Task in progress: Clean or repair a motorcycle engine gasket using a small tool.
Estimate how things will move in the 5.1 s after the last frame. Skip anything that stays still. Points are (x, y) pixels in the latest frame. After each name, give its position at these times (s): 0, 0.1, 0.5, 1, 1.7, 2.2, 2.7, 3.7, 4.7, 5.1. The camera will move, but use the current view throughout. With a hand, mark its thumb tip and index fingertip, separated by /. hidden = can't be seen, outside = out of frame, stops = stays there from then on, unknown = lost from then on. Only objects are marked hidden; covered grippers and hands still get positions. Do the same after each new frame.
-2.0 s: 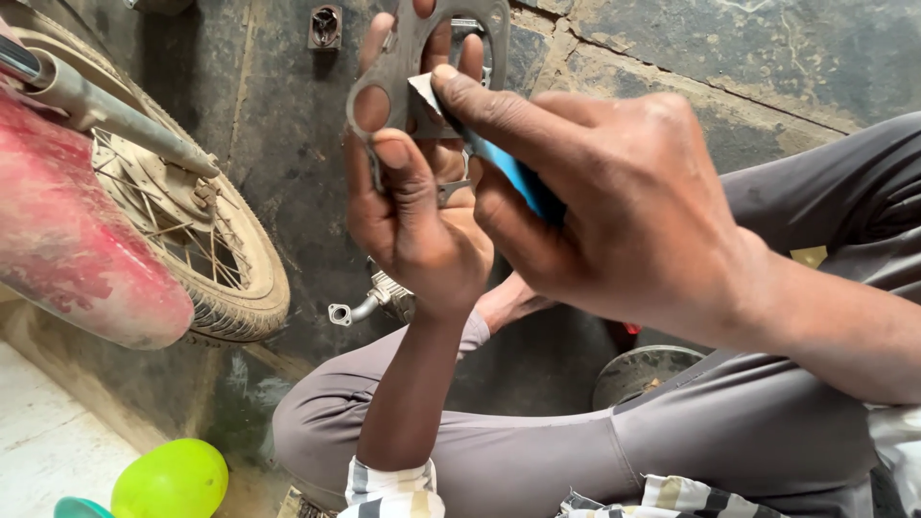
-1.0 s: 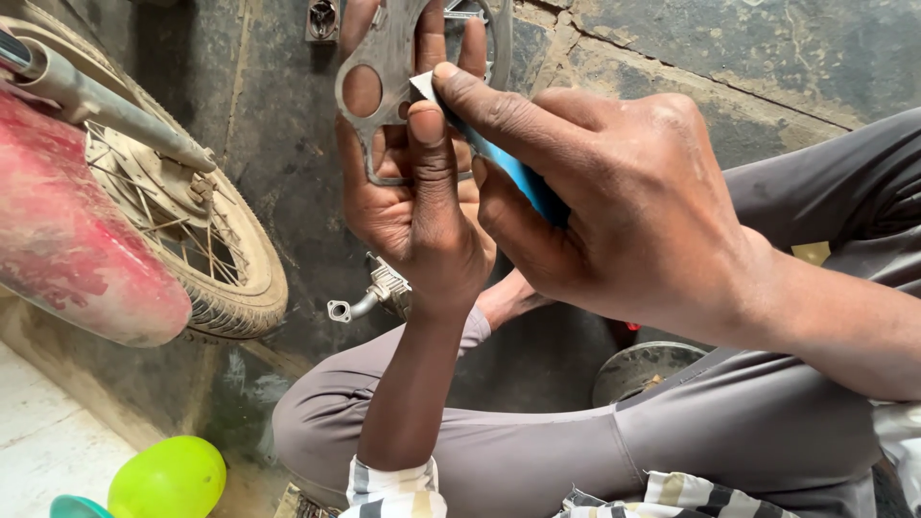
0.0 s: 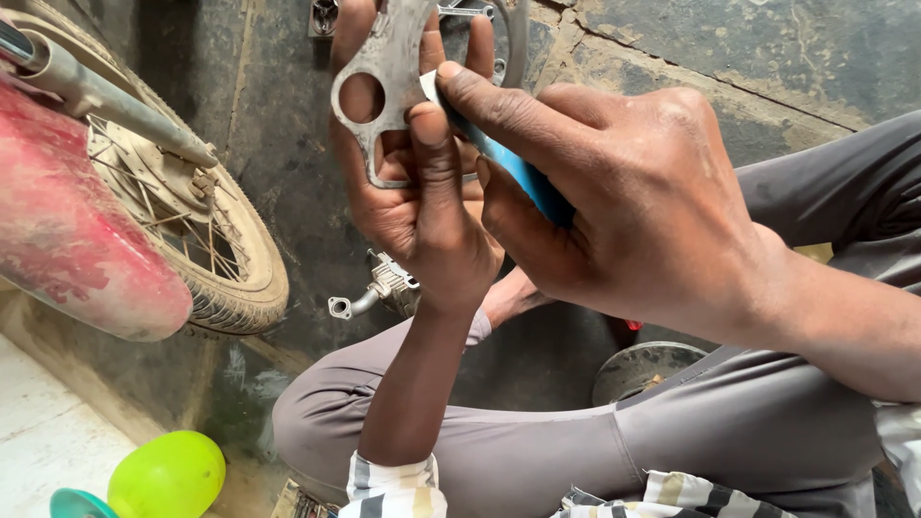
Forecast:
grey metal engine gasket: (412, 79) (407, 82) (400, 82) (399, 84) (404, 97) (406, 101) (405, 96) (406, 99) (411, 100) (400, 104)
blue-handled utility knife: (502, 155) (499, 157) (493, 158) (495, 162) (496, 168) (500, 174) (497, 175) (500, 177) (501, 180) (496, 184)
left hand: (427, 123)/(362, 58) (417, 126)/(358, 59) (418, 122)/(341, 47) (412, 125)/(339, 62) (418, 125)/(340, 48) (422, 130)/(347, 55) (421, 127)/(340, 46) (424, 128)/(343, 54) (390, 150)/(361, 85) (384, 149)/(343, 92)
right hand: (492, 185)/(446, 73) (490, 187)/(451, 68) (483, 189)/(448, 75) (489, 188)/(451, 73) (487, 198)/(446, 84) (490, 208)/(448, 92) (488, 209)/(449, 97) (497, 213)/(452, 104) (505, 214)/(450, 107) (510, 218)/(443, 107)

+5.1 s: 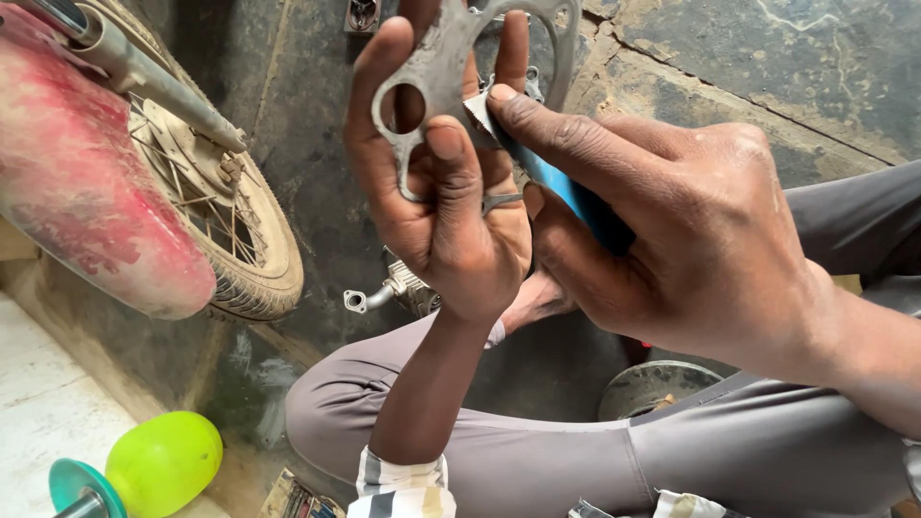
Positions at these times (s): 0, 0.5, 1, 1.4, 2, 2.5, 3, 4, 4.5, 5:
grey metal engine gasket: (455, 89) (460, 97) (462, 97) (457, 100) (455, 109) (454, 109) (452, 107) (460, 98) (457, 99) (452, 104)
left hand: (435, 133)/(397, 73) (445, 140)/(427, 85) (449, 140)/(438, 89) (445, 152)/(437, 96) (446, 154)/(438, 102) (444, 152)/(442, 96) (439, 153)/(438, 95) (451, 163)/(438, 91) (430, 160)/(440, 91) (422, 164)/(425, 83)
right hand: (556, 212)/(504, 93) (541, 218)/(506, 105) (544, 216)/(508, 96) (554, 216)/(507, 98) (545, 218)/(496, 113) (548, 215)/(500, 111) (545, 219)/(494, 113) (545, 203)/(503, 98) (543, 212)/(500, 107) (534, 215)/(500, 104)

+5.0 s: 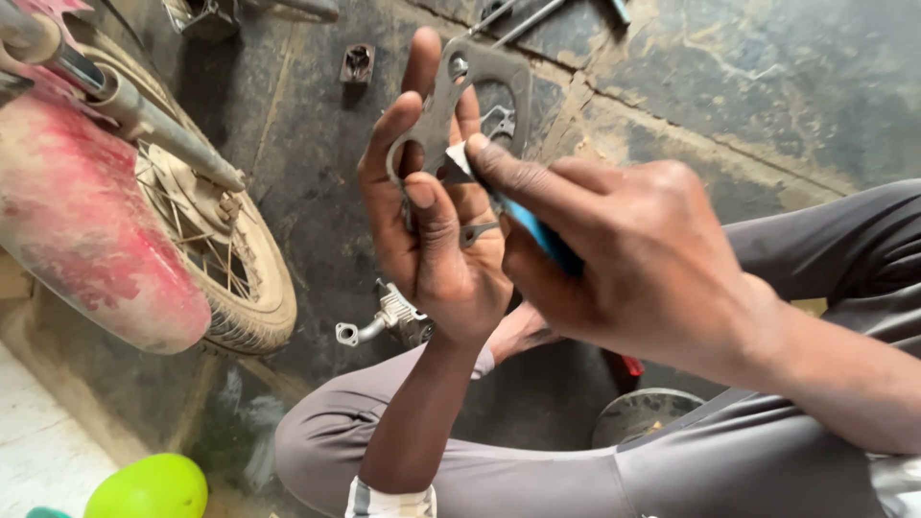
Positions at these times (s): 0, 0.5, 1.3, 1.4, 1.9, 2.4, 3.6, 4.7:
blue-handled utility knife: (521, 216) (521, 214) (519, 219) (523, 217) (521, 207) (520, 212) (519, 216) (548, 230)
left hand: (418, 195)/(421, 130) (419, 191)/(426, 138) (412, 193)/(414, 124) (415, 194)/(418, 125) (419, 200)/(425, 135) (423, 196)/(424, 131) (419, 197)/(425, 130) (381, 163)/(417, 97)
right hand: (515, 239)/(483, 147) (515, 243)/(480, 150) (520, 249)/(478, 154) (519, 247)/(480, 154) (514, 234)/(477, 140) (514, 241)/(483, 148) (516, 243)/(482, 153) (554, 255)/(500, 178)

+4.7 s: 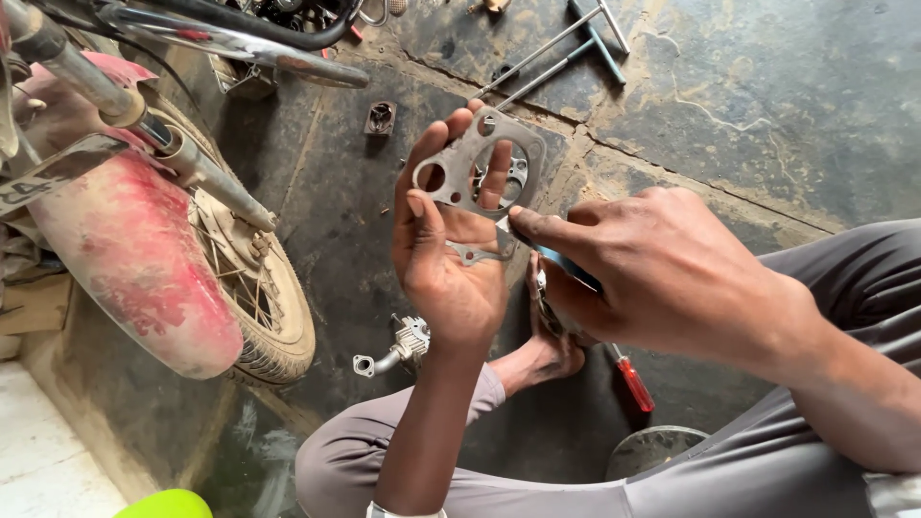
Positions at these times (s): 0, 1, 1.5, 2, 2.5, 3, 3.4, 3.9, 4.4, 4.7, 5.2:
grey metal engine gasket: (469, 184) (510, 208) (498, 205) (490, 212) (489, 220) (482, 218) (488, 217) stops
blue-handled utility knife: (553, 256) (566, 247) (560, 238) (535, 295) (517, 304) (529, 304) (529, 304) (531, 300) (530, 298) (523, 299) (527, 283)
left hand: (410, 194)/(442, 140) (473, 207)/(491, 141) (447, 219)/(509, 145) (420, 209)/(484, 159) (423, 219)/(490, 176) (427, 222)/(478, 156) (399, 229)/(492, 163) (398, 233)/(488, 156) (397, 234)/(491, 155) (396, 231)/(488, 153) (408, 233)/(492, 154)
right hand: (558, 278)/(510, 211) (561, 271)/(515, 215) (554, 260)/(515, 195) (536, 311)/(500, 238) (511, 328)/(476, 249) (529, 332)/(486, 241) (532, 331)/(483, 244) (535, 334)/(488, 241) (526, 328)/(488, 240) (523, 322)/(482, 246) (516, 316)/(491, 234)

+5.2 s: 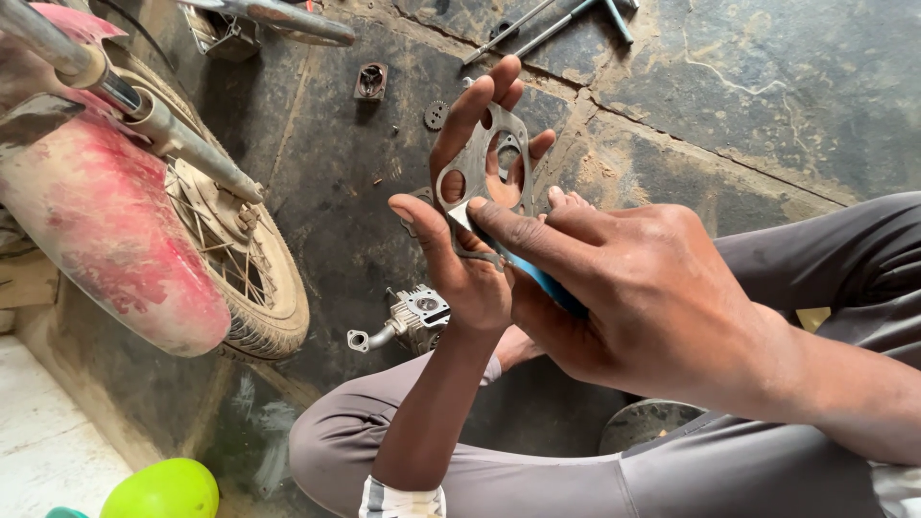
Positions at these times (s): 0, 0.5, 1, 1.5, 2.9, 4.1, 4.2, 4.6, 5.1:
left hand: (389, 212)/(481, 121) (387, 204)/(483, 121) (389, 207)/(483, 122) (384, 206)/(480, 117) (376, 220)/(477, 106) (368, 216)/(456, 101) (369, 219)/(454, 102) (381, 220)/(451, 97) (372, 226)/(434, 91)
right hand: (509, 300)/(481, 211) (508, 301)/(478, 218) (506, 300)/(477, 216) (515, 302)/(477, 219) (489, 324)/(474, 222) (497, 304)/(467, 218) (496, 303)/(467, 218) (491, 300)/(472, 210) (499, 302)/(470, 215)

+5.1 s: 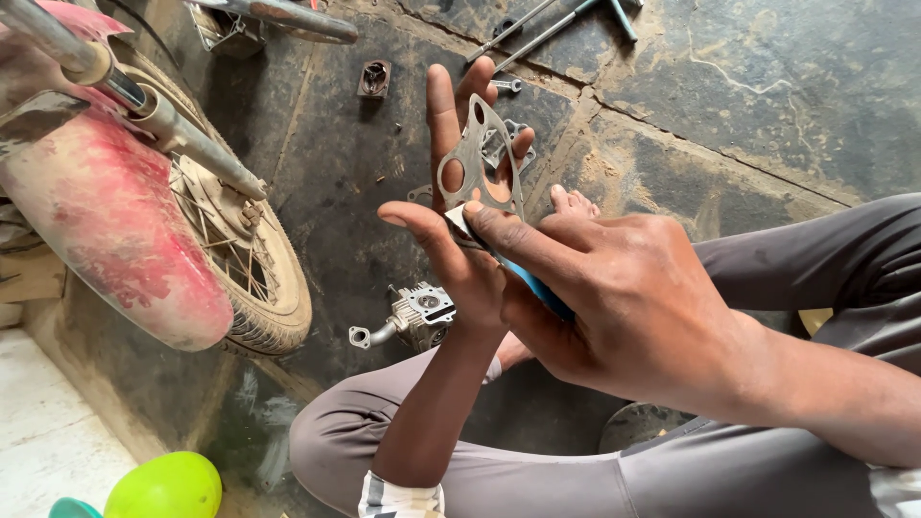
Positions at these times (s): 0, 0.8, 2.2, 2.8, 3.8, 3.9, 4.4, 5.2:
grey metal engine gasket: (479, 181) (486, 179) (470, 170) stops
blue-handled utility knife: (517, 269) (531, 265) (542, 230) stops
left hand: (378, 220)/(441, 86) (404, 257)/(445, 78) (360, 230)/(473, 74) (356, 224)/(467, 56) (368, 230)/(462, 58) (367, 230)/(461, 58) (380, 229)/(467, 70) (379, 236)/(455, 70)
right hand: (503, 297)/(476, 209) (538, 294)/(495, 201) (539, 264)/(500, 181) stops

